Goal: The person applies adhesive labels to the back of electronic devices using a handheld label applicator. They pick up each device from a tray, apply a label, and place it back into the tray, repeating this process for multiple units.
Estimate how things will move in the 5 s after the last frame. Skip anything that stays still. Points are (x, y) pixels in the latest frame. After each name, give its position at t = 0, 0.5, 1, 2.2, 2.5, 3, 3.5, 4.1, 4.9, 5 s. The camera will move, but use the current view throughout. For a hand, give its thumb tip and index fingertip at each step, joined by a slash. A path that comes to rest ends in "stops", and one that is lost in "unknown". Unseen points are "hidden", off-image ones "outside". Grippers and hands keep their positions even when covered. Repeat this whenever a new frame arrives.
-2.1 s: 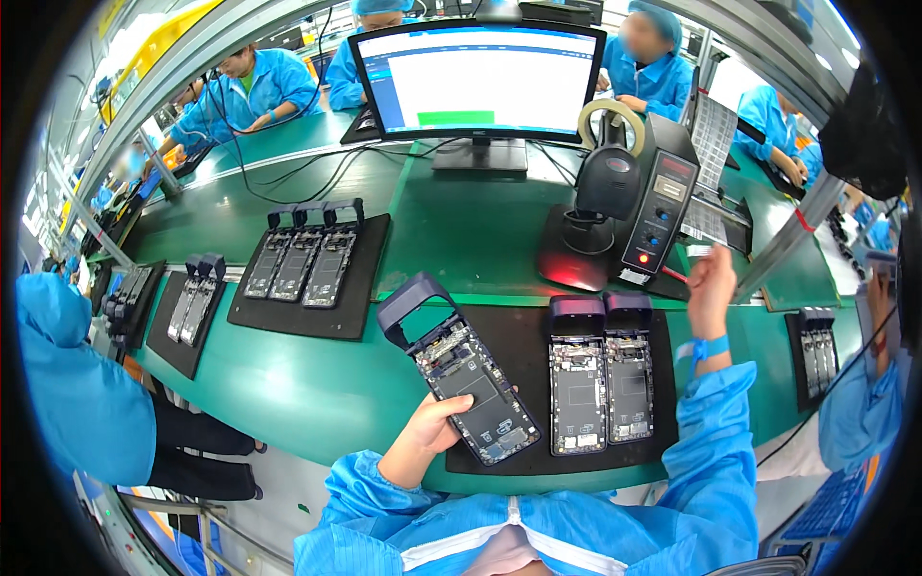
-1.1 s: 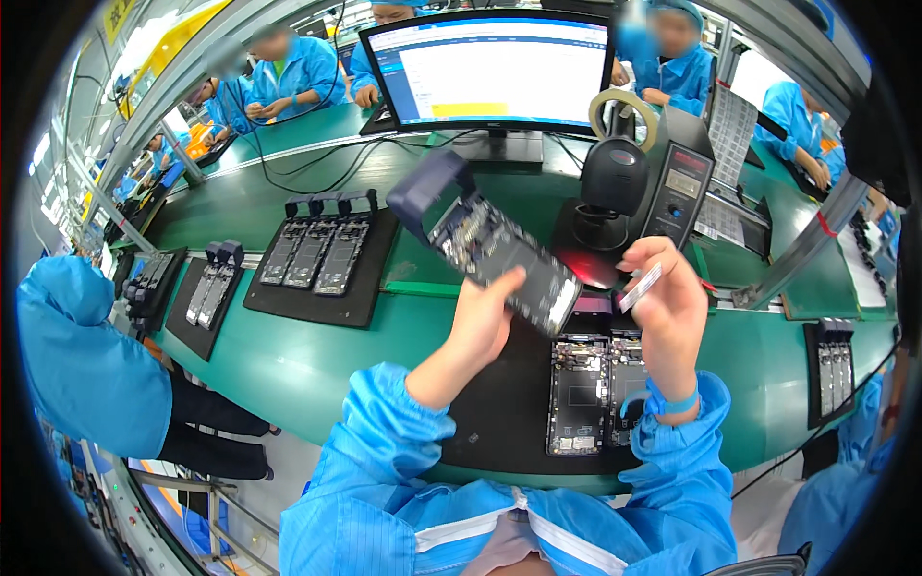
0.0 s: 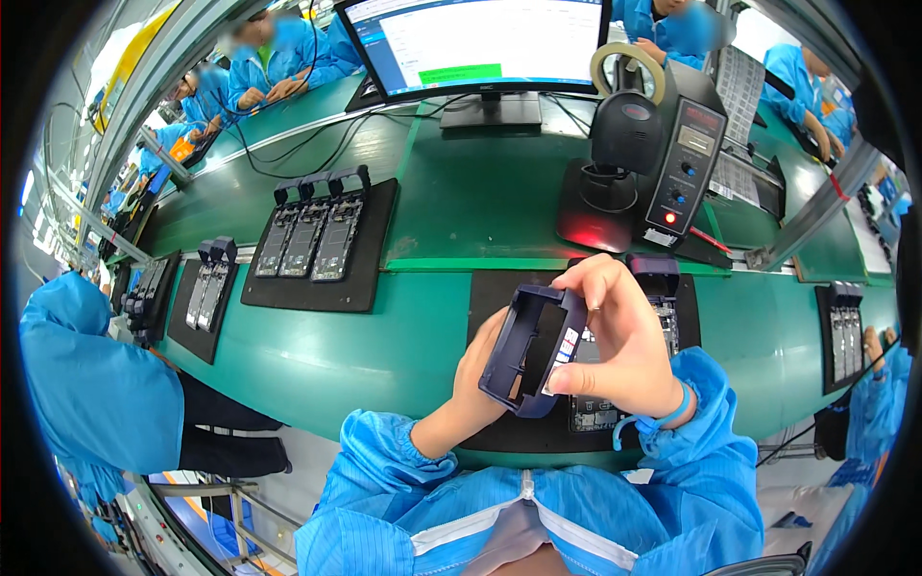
dark handheld device with exposed circuitry: (533, 350) (505, 361) stops
dark handheld device with exposed circuitry: (592, 403) (592, 403) (592, 403) (547, 230) (558, 299) (580, 324) (606, 363) (601, 378) stops
dark handheld device with exposed circuitry: (661, 320) (661, 320) (661, 320) (661, 320) (661, 320) (661, 320) (661, 320) (660, 344) (539, 218) (531, 194)
small white barcode label: (563, 357) (498, 266) (489, 269) stops
small white barcode label: hidden hidden (720, 189) (689, 247) (609, 306) (603, 306) (580, 257) (570, 259) stops
small white barcode label: hidden hidden hidden hidden hidden hidden hidden (724, 194) (671, 193) (699, 199)
left hand: (533, 356)/(520, 313) (491, 381)/(455, 315) (578, 370)/(546, 317) (550, 261)/(549, 236) (558, 335)/(557, 324) (563, 353)/(559, 322) (564, 369)/(546, 309) (648, 333)/(635, 320) (543, 229)/(551, 218) (540, 207)/(547, 201)
right hand: (545, 383)/(584, 313) (733, 207)/(730, 206) (731, 191)/(723, 199) (679, 279)/(684, 220) (588, 331)/(607, 289) (572, 335)/(606, 295) (743, 213)/(736, 219) (746, 197)/(735, 204) (692, 176)/(681, 198) (723, 177)/(709, 201)

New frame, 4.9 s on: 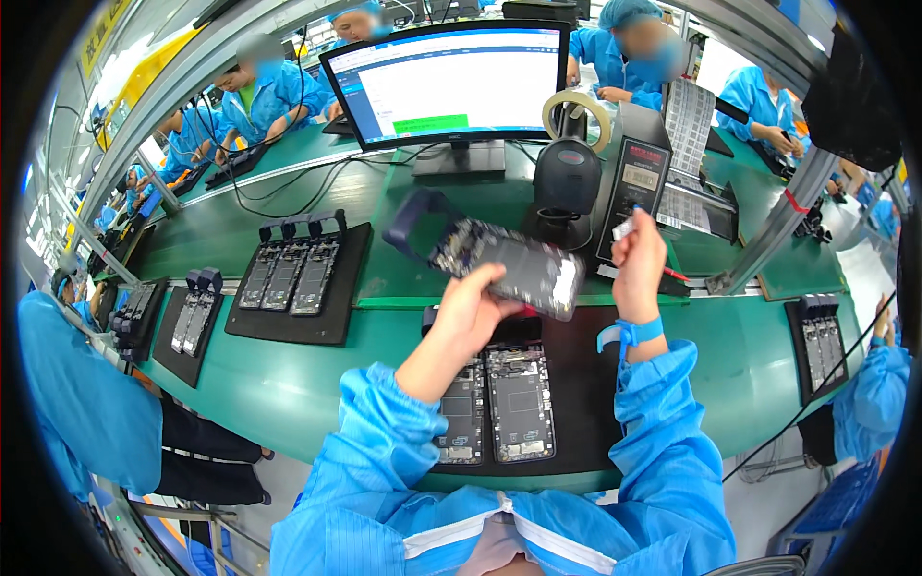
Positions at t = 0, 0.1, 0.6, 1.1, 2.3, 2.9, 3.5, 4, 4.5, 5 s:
dark handheld device with exposed circuitry: (490, 259) (484, 237) (497, 268) (548, 322) (556, 371) (610, 387) stops
small white barcode label: (624, 229) (649, 232) (606, 287) (583, 342) (539, 287) (605, 305) stops
left hand: (496, 269)/(505, 259) (493, 249)/(501, 244) (525, 298)/(523, 272) (556, 345)/(554, 302) (497, 422)/(487, 341) (475, 444)/(450, 386) (462, 436)/(445, 391) unknown
right hand: (638, 211)/(628, 233) (666, 209)/(653, 233) (596, 307)/(612, 267) (568, 357)/(594, 324) (581, 406)/(596, 357) (622, 405)/(641, 376) (633, 368)/(638, 378) (639, 366)/(644, 380) (644, 360)/(644, 363) (544, 351)/(528, 317)

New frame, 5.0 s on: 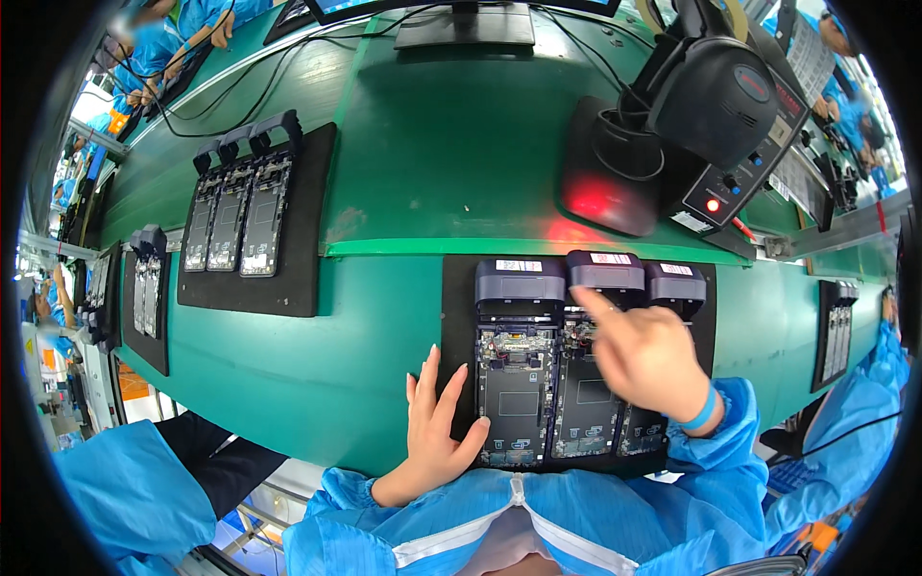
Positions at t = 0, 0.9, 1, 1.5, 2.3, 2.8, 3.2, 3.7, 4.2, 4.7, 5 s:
dark handheld device with exposed circuitry: (514, 372) (514, 372) (514, 372) (557, 348) (845, 246) hidden hidden hidden hidden hidden hidden
dark handheld device with exposed circuitry: (586, 367) (586, 367) (586, 367) (627, 371) (841, 278) hidden hidden hidden hidden hidden hidden
dark handheld device with exposed circuitry: (655, 374) (655, 374) (655, 374) (679, 398) (837, 321) (827, 169) hidden hidden hidden hidden hidden
black foam tray: (569, 372) (569, 372) (569, 372) (628, 378) (832, 304) (821, 186) hidden hidden hidden hidden hidden
black foam tray: (255, 225) (255, 225) (255, 225) (255, 225) (255, 225) (255, 225) (255, 225) (255, 225) (243, 282) (397, 398) (565, 399)
dark handheld device with exposed circuitry: (202, 216) (202, 216) (202, 216) (202, 216) (202, 216) (202, 216) (202, 216) (202, 216) (199, 244) (317, 359) (488, 352)
dark handheld device with exposed circuitry: (229, 210) (229, 210) (229, 210) (229, 210) (229, 210) (229, 210) (229, 210) (229, 210) (223, 262) (371, 366) (572, 363)
dark handheld device with exposed circuitry: (265, 206) (265, 206) (265, 206) (265, 206) (265, 206) (265, 206) (265, 206) (265, 206) (249, 286) (442, 399) (653, 398)
small white barcode label: (519, 265) (519, 265) (519, 265) (626, 254) hidden hidden hidden hidden hidden hidden hidden
small white barcode label: (609, 259) (609, 259) (609, 259) (710, 307) hidden hidden hidden hidden hidden hidden hidden
small white barcode label: (676, 269) (676, 269) (676, 269) (722, 311) hidden hidden hidden hidden hidden hidden hidden
left hand: (482, 422)/(463, 369) (443, 419)/(424, 365) (418, 403)/(421, 361) (510, 393)/(518, 326) (803, 237)/(799, 234) (777, 315)/(784, 283) (771, 336)/(783, 304) (399, 453)/(392, 432) (350, 453)/(339, 448) (309, 394)/(281, 361) (448, 424)/(432, 362)
right hand: (604, 337)/(589, 288) (717, 346)/(724, 318) (715, 377)/(723, 359) (706, 424)/(703, 405) (834, 364)/(845, 359) (823, 196)/(812, 209) (827, 324)/(820, 341) (345, 289)/(341, 283) (293, 366)/(303, 373) (539, 458)/(535, 450) (679, 437)/(695, 431)

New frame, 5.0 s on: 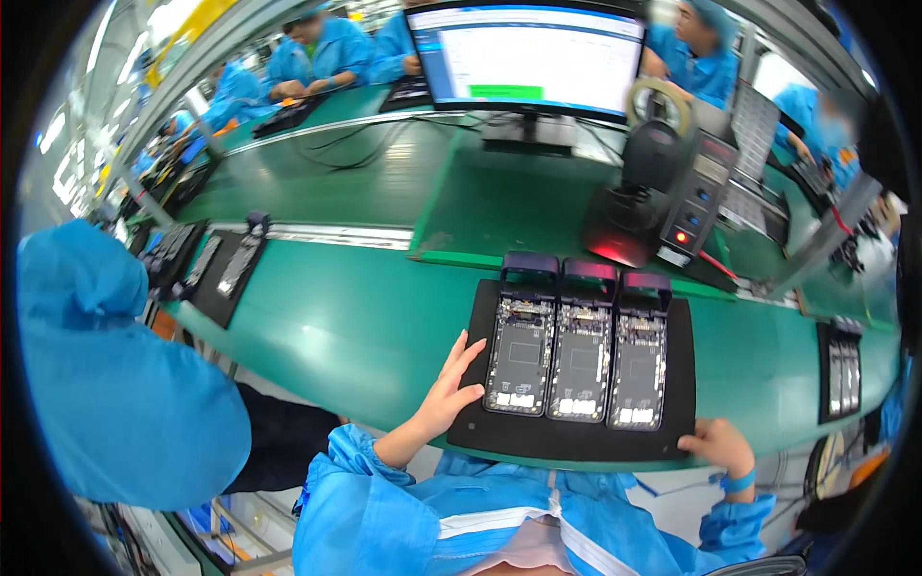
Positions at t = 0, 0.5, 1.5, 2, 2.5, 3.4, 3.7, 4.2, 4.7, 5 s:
black foam tray: (576, 374) (623, 363) stops
dark handheld device with exposed circuitry: (521, 341) (553, 339) (540, 309) (552, 189) (534, 291) (579, 308) (556, 341) (568, 333) stops
dark handheld device with exposed circuitry: (582, 347) (619, 343) (619, 343) (619, 343) (619, 343) (619, 343) (619, 343) (619, 343) (595, 339) (561, 227)
dark handheld device with exposed circuitry: (640, 356) (679, 342) stops
small white barcode label: hidden hidden (629, 203) (720, 251) (598, 315) (551, 348) (533, 252) (532, 271) stops
small white barcode label: hidden hidden hidden hidden hidden hidden hidden (734, 226) (628, 227) (672, 221)
left hand: (482, 391)/(479, 342) (519, 362)/(514, 319) (533, 327)/(546, 305) (561, 194)/(568, 189) (535, 335)/(537, 305) (547, 364)/(534, 322) (519, 366)/(503, 309) (586, 386)/(581, 322) (593, 373)/(599, 347) (576, 232)/(585, 223)
right hand: (681, 445)/(696, 443) (753, 258)/(748, 256) (642, 216)/(631, 214) (737, 215)/(726, 239) (580, 344)/(600, 297) (591, 304)/(584, 262) (733, 234)/(732, 237) (752, 228)/(741, 236) (649, 214)/(641, 225) (689, 204)/(683, 220)

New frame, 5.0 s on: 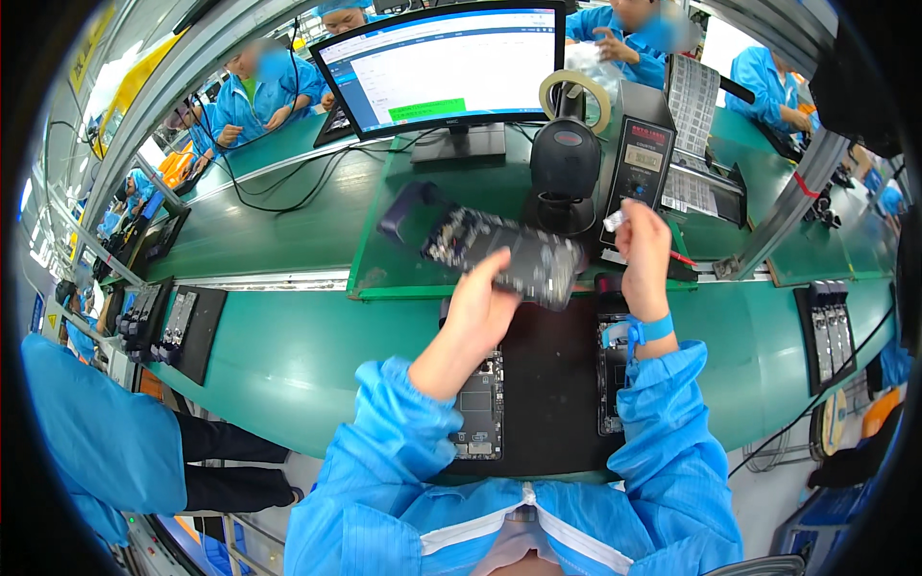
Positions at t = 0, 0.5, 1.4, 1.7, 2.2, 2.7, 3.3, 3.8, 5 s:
dark handheld device with exposed circuitry: (487, 249) (482, 269) (534, 331) (543, 372) (534, 374) (557, 398) stops
dark handheld device with exposed circuitry: (614, 369) (614, 369) (614, 369) (614, 369) (621, 345) (503, 368) (487, 341) (478, 222) (540, 344)
small white barcode label: (615, 220) (575, 275) (550, 327) (544, 276) (536, 286) stops
small white barcode label: hidden hidden hidden hidden hidden (679, 204) (579, 221) (626, 253) (555, 373)
left hand: (503, 253)/(514, 240) (517, 296)/(518, 279) (538, 363)/(540, 328) (549, 392)/(543, 356) (529, 388)/(491, 320) (490, 374)/(513, 359) (490, 358)/(504, 341) (484, 221)/(495, 213) (545, 371)/(543, 310)
right hand: (626, 202)/(620, 221) (557, 306)/(575, 263) (541, 328)/(570, 273) (606, 346)/(633, 300) (610, 397)/(643, 339) (696, 213)/(695, 219) (597, 223)/(587, 233) (660, 215)/(643, 245) (548, 399)/(538, 338)

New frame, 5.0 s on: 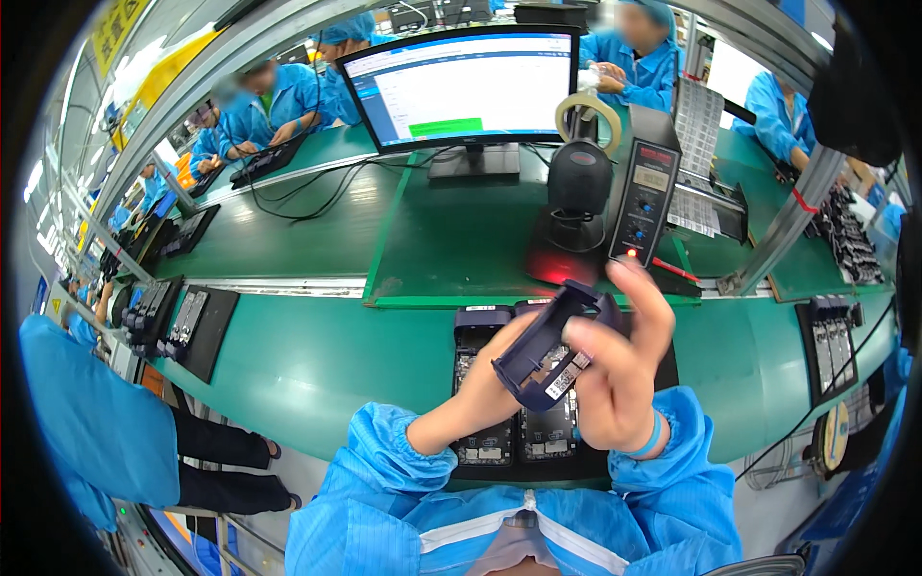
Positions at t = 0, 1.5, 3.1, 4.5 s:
dark handheld device with exposed circuitry: (555, 346) (619, 383) stops
small white barcode label: (566, 377) (616, 309) stops
left hand: (558, 374)/(557, 316) (473, 436)/(472, 392) (472, 435)/(473, 406) (478, 415)/(476, 383)
right hand: (567, 385)/(561, 327) (648, 367)/(667, 323) (649, 399)/(658, 348) (710, 388)/(713, 375)

